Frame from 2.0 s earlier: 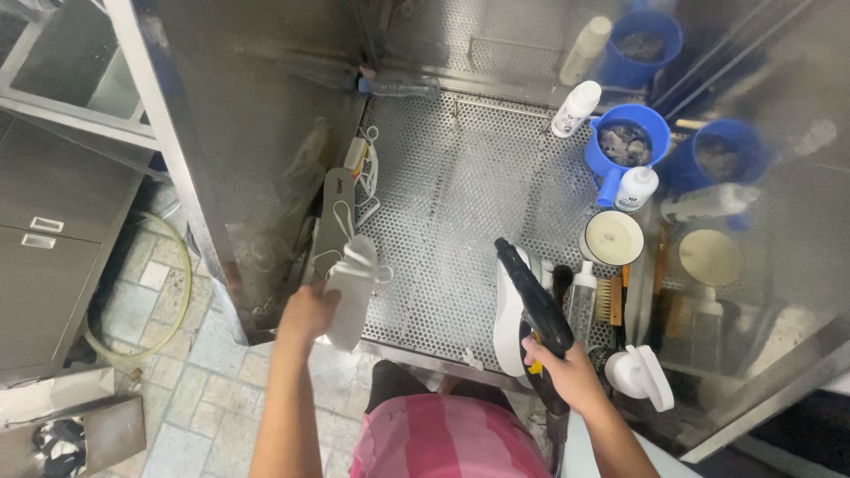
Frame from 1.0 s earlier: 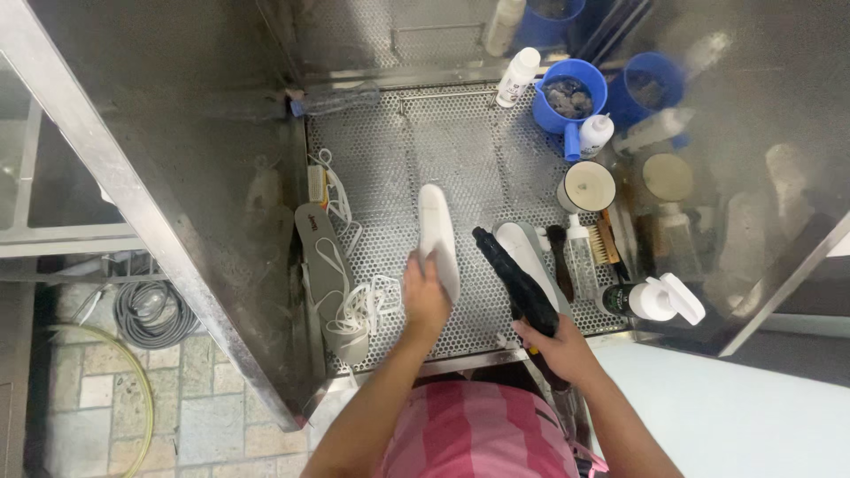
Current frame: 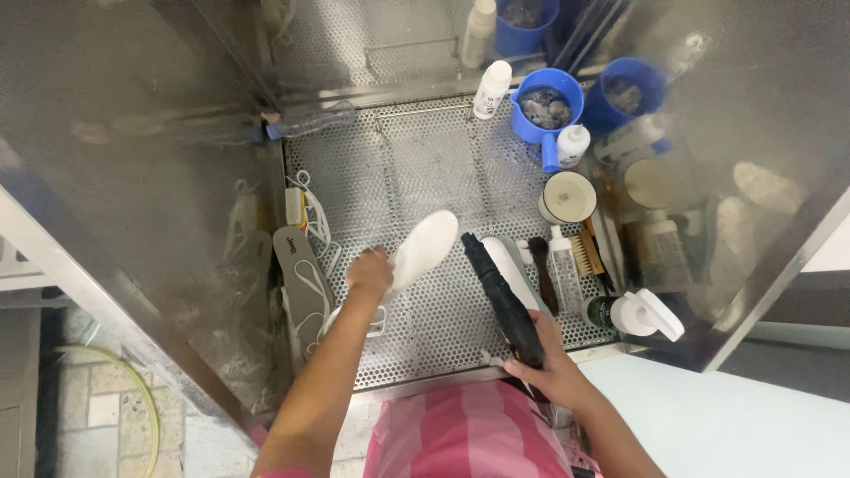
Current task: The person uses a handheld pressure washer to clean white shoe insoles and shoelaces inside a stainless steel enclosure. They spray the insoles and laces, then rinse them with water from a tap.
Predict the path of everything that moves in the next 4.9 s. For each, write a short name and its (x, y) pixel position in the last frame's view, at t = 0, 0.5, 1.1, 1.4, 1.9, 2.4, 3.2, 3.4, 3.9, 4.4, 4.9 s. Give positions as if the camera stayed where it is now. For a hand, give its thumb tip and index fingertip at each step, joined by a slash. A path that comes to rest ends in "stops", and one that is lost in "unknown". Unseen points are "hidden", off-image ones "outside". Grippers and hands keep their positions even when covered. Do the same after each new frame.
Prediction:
black pressure washer gun: (507, 305) (490, 298) (483, 306) (482, 296) (477, 281) (470, 259) (466, 272) (467, 270) (478, 264) (512, 304) (490, 310)
white insole: (420, 251) (419, 251) (414, 241) (414, 239) (412, 236) (411, 235) (408, 232) (409, 231) (416, 233) (390, 230) (417, 255)
left hand: (390, 266)/(377, 253) (440, 320)/(441, 286) (449, 322)/(441, 273) (443, 323)/(442, 274) (439, 323)/(443, 277) (436, 321)/(442, 277) (438, 323)/(442, 275) (439, 323)/(443, 275) (436, 314)/(447, 278) (407, 227)/(409, 215) (428, 310)/(429, 277)
right hand: (507, 364)/(522, 317) (490, 324)/(498, 339) (478, 322)/(493, 347) (474, 310)/(487, 333) (469, 297)/(480, 317) (464, 274)/(469, 293) (456, 286)/(469, 307) (458, 282)/(469, 303) (472, 278)/(471, 293) (517, 345)/(511, 341) (484, 331)/(500, 356)

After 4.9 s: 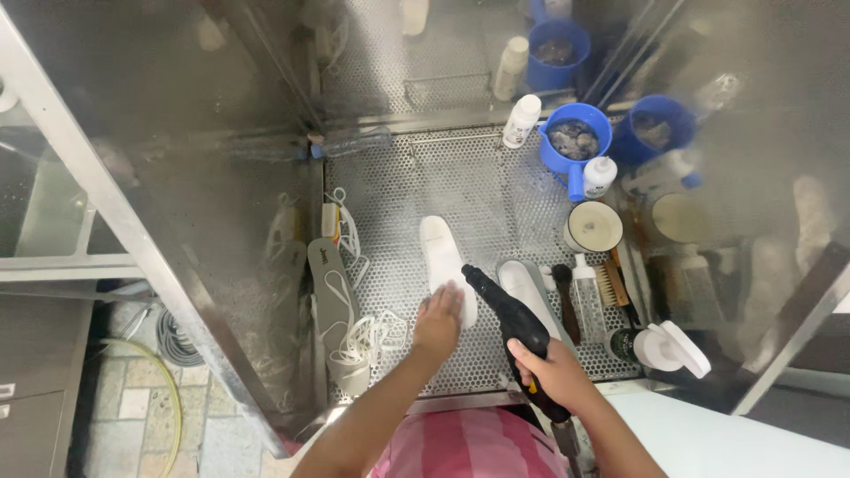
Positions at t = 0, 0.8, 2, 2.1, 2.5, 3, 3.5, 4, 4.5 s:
black pressure washer gun: (518, 323) (492, 299) (521, 347) (516, 350) (539, 347) (545, 340) (559, 336) (551, 338) (535, 353)
white insole: (446, 270) (441, 269) (444, 284) (444, 284) (456, 293) (529, 335) stops
grey insole with logo: (332, 295) (332, 295) (332, 295) (332, 295) (332, 295) (332, 295) (332, 290) (379, 286) (422, 276)
left hand: (455, 323)/(457, 291) (455, 322)/(457, 291) (447, 303)/(436, 280) (448, 303)/(437, 282) (444, 297)/(445, 284) (450, 316)/(444, 304) (315, 300)/(313, 297) (359, 267)/(370, 256) (458, 302)/(445, 290)
right hand: (511, 342)/(526, 369) (483, 314)/(491, 333) (512, 369)/(527, 397) (505, 371)/(521, 400) (532, 382)/(531, 389) (553, 379)/(548, 377) (570, 381)/(565, 377) (561, 384)/(559, 385) (531, 389)/(537, 401)

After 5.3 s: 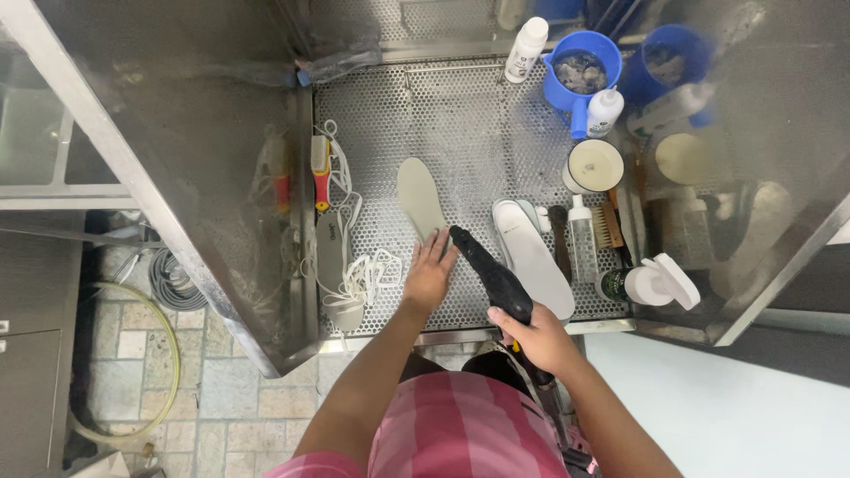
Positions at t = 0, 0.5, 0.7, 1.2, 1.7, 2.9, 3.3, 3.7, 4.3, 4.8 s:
black pressure washer gun: (502, 287) (487, 278) (483, 271) (484, 251) (478, 244) (531, 285) (491, 281) (474, 268) (467, 258) (501, 279)
grey insole with logo: (424, 207) (420, 209) (418, 208) (419, 208) (417, 208) (432, 178) (426, 220) (422, 218) (419, 218) (426, 223)
left hand: (444, 273)/(454, 248) (444, 287)/(444, 250) (443, 284)/(444, 249) (441, 285)/(443, 250) (443, 284)/(443, 249) (425, 173)/(426, 169) (427, 267)/(430, 235) (438, 264)/(429, 236) stops
right hand: (493, 312)/(498, 324) (476, 298)/(487, 317) (472, 290)/(486, 313) (472, 266)/(485, 289) (465, 260)/(479, 282) (519, 324)/(523, 327) (481, 304)/(489, 319) (461, 282)/(479, 306) (456, 275)/(471, 299) (492, 301)/(496, 309)

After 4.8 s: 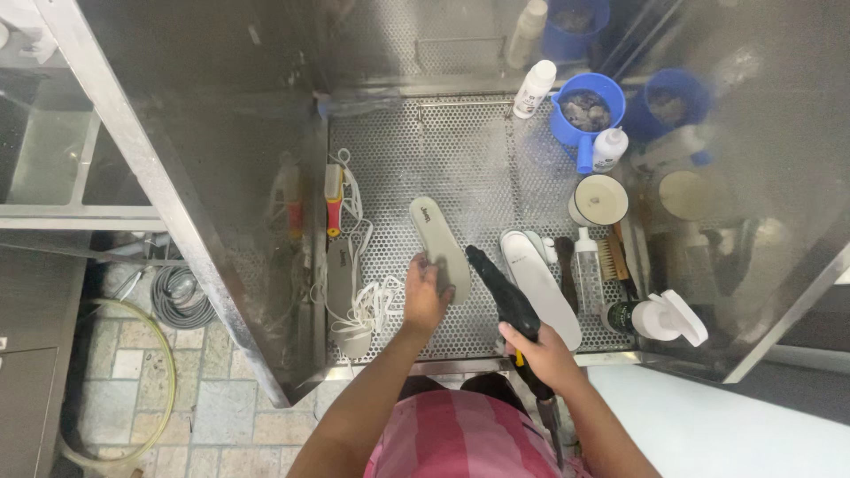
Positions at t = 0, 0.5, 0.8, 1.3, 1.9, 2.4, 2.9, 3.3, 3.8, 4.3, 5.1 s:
black pressure washer gun: (513, 305) (567, 313) (556, 306) (507, 297) (514, 307) (529, 316) (500, 299) (493, 290) (502, 285) (517, 320) (511, 314)
grey insole with logo: (440, 248) (461, 247) (524, 288) (535, 285) stops
grey insole with logo: (344, 292) (344, 292) (344, 292) (329, 275) (374, 237) (445, 239) (439, 237) (437, 238) (440, 238) (442, 239) (431, 241)
left hand: (451, 292)/(439, 262) (459, 251)/(457, 250) (512, 287)/(503, 279) (337, 277)/(323, 268) (368, 238)/(352, 238) (461, 283)/(460, 254) (460, 319)/(461, 284) (456, 322)/(460, 284) (458, 323)/(461, 283) (444, 255)/(462, 233) (446, 300)/(446, 265)
right hand: (504, 327)/(508, 335) (562, 362)/(558, 356) (552, 352)/(548, 346) (497, 348)/(499, 325) (507, 363)/(515, 329) (519, 344)/(524, 355) (488, 314)/(499, 334) (481, 303)/(494, 325) (489, 296)/(497, 315) (512, 355)/(517, 356) (504, 339)/(510, 357)

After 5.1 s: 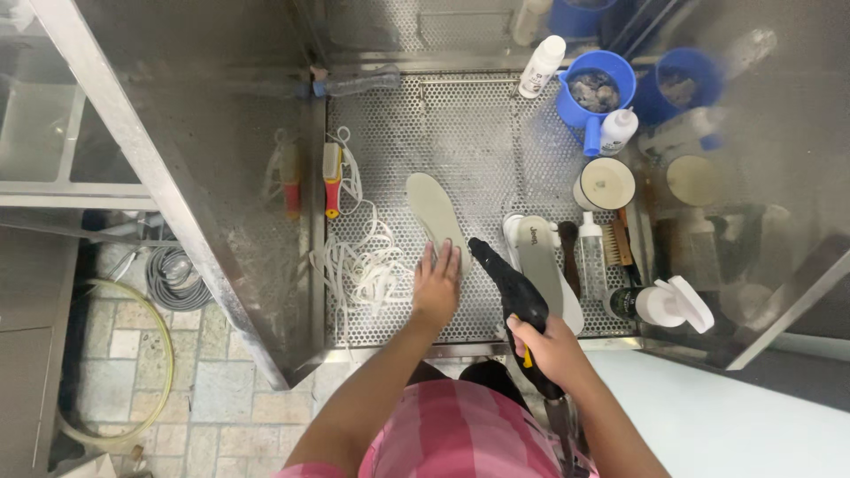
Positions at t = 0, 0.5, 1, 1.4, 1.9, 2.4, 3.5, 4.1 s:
black pressure washer gun: (519, 296) (495, 272) (499, 267) (508, 269) (574, 314) (611, 322) (603, 314) (526, 268)
grey insole with logo: (437, 222) (438, 218) (437, 219) (442, 220) (440, 232) (529, 283) (547, 253) (547, 253)
left hand: (451, 282)/(452, 246) (455, 296)/(456, 262) (452, 296)/(456, 261) (455, 295)/(458, 262) (462, 261)/(431, 230) (529, 248)/(522, 232) (509, 239)/(495, 223) (363, 270)/(349, 259)
right hand: (511, 322)/(518, 339) (482, 290)/(490, 309) (490, 287)/(497, 306) (498, 296)/(501, 309) (578, 358)/(575, 351) (635, 375)/(626, 366) (631, 360)/(628, 351) (527, 291)/(533, 284)

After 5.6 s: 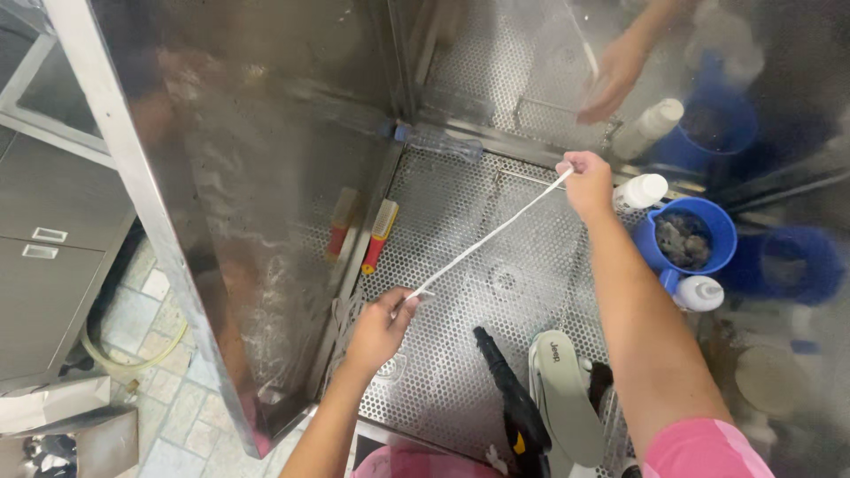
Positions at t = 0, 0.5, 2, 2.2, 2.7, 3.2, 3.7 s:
white shoelace: (489, 235) (493, 216) (469, 295) (483, 301) (474, 311) stops
left hand: (416, 300)/(416, 294) (430, 295)/(429, 285) (439, 381)/(445, 388) (439, 406)/(447, 415) (425, 447)/(436, 457) outside outside
right hand: (558, 164)/(564, 157) (547, 197)/(572, 180) (434, 423)/(426, 417) (456, 428)/(453, 425) (449, 451)/(442, 450) (443, 452)/(439, 454) (440, 450)/(437, 451)

